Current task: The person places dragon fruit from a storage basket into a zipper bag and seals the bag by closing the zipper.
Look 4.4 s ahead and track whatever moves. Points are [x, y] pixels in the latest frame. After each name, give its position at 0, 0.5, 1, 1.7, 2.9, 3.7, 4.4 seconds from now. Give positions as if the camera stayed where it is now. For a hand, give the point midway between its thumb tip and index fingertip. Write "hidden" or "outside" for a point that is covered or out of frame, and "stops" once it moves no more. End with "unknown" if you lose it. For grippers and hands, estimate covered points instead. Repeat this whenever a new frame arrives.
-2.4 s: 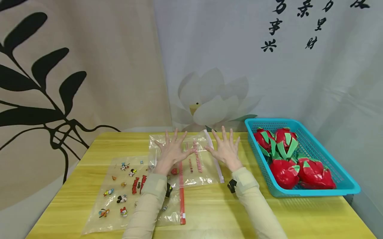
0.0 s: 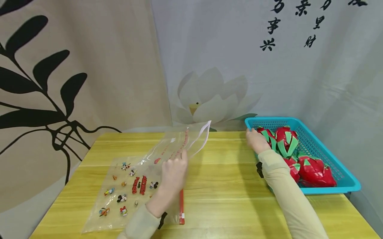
clear zipper bag with pale pink zipper: [177, 147] [182, 143] [184, 146] [171, 148] [186, 148] stops
left hand: [179, 156] [176, 150] [176, 151] [157, 127] [171, 135] [172, 137] [172, 139]
right hand: [244, 133] [214, 132] [198, 149] [196, 166] [211, 157] [256, 135] [255, 138]

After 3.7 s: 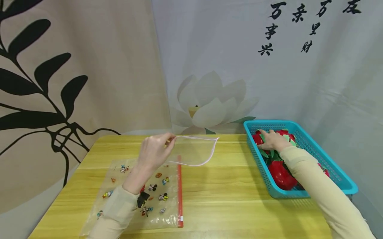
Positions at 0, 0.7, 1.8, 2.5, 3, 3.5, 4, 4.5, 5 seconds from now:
clear zipper bag with pale pink zipper: [188, 150] [188, 150] [189, 148] [189, 150] [190, 149] [190, 150] [189, 146] [187, 144] [181, 145]
red dragon fruit: [260, 139] [260, 139] [260, 139] [260, 140] [261, 138] [265, 120] [248, 122] [229, 130] [209, 143]
right hand: [255, 137] [254, 141] [252, 141] [253, 144] [255, 140] [259, 126] [244, 130] [225, 142] [208, 157]

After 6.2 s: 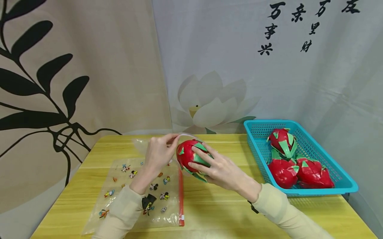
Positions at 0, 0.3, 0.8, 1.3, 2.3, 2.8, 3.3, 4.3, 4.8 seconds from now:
clear zipper bag with pale pink zipper: [175, 150] [177, 154] [178, 157] [180, 160] [178, 155] [178, 152] [179, 150] [179, 146] [182, 148]
left hand: [177, 137] [178, 139] [179, 142] [180, 142] [174, 135] [176, 127] [174, 122] [169, 116] [174, 119]
right hand: [193, 170] [194, 169] [195, 170] [194, 167] [192, 165] [190, 162] [190, 158] [196, 151] [200, 148]

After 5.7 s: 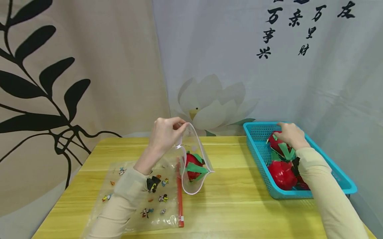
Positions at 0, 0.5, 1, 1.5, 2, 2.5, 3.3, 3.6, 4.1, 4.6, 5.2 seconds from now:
clear zipper bag with pale pink zipper: [189, 158] [191, 161] [188, 162] [188, 165] [186, 168] [191, 161] [186, 161] [186, 161] [186, 161] [184, 161] [183, 162]
red dragon fruit: [280, 143] [280, 142] [280, 142] [281, 144] [281, 144] [282, 143] [284, 132] [287, 128] [275, 132] [268, 142] [263, 141]
left hand: [183, 125] [184, 128] [179, 131] [179, 138] [177, 139] [180, 129] [176, 129] [175, 129] [175, 129] [172, 129] [171, 129]
right hand: [271, 129] [278, 141] [280, 142] [279, 142] [279, 142] [281, 140] [285, 131] [287, 128] [276, 134] [267, 141] [259, 141]

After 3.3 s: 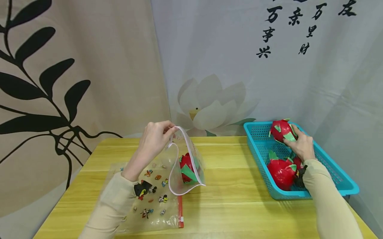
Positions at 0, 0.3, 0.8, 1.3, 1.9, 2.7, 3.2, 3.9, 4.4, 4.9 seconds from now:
clear zipper bag with pale pink zipper: [185, 161] [184, 161] [184, 161] [182, 161] [181, 163] [182, 162] [182, 162] [185, 161] [187, 157] [187, 154]
red dragon fruit: [283, 132] [286, 128] [274, 133] [267, 143] [263, 142] [274, 116] [266, 113] [245, 122] [235, 131] [227, 139]
right hand: [285, 131] [288, 128] [276, 134] [267, 141] [259, 141] [274, 118] [266, 117] [247, 128] [236, 137] [229, 144]

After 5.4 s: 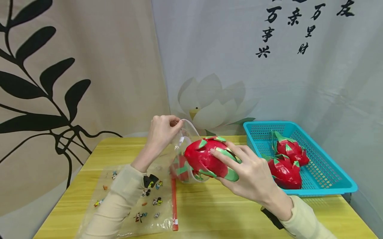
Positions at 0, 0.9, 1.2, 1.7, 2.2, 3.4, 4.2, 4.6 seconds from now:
clear zipper bag with pale pink zipper: [181, 151] [182, 151] [183, 152] [183, 160] [182, 158] [180, 158] stops
red dragon fruit: [181, 168] [180, 168] [181, 168] [181, 168] [180, 168] hidden hidden [172, 165]
red dragon fruit: [211, 157] [208, 164] [209, 160] [208, 158] [206, 158] [188, 160] [186, 157] [185, 155]
left hand: [179, 122] [184, 121] [184, 123] [181, 135] [181, 133] [179, 135] [172, 138] [173, 136]
right hand: [212, 165] [207, 173] [207, 168] [203, 164] [199, 165] [184, 168] [183, 162] [180, 157]

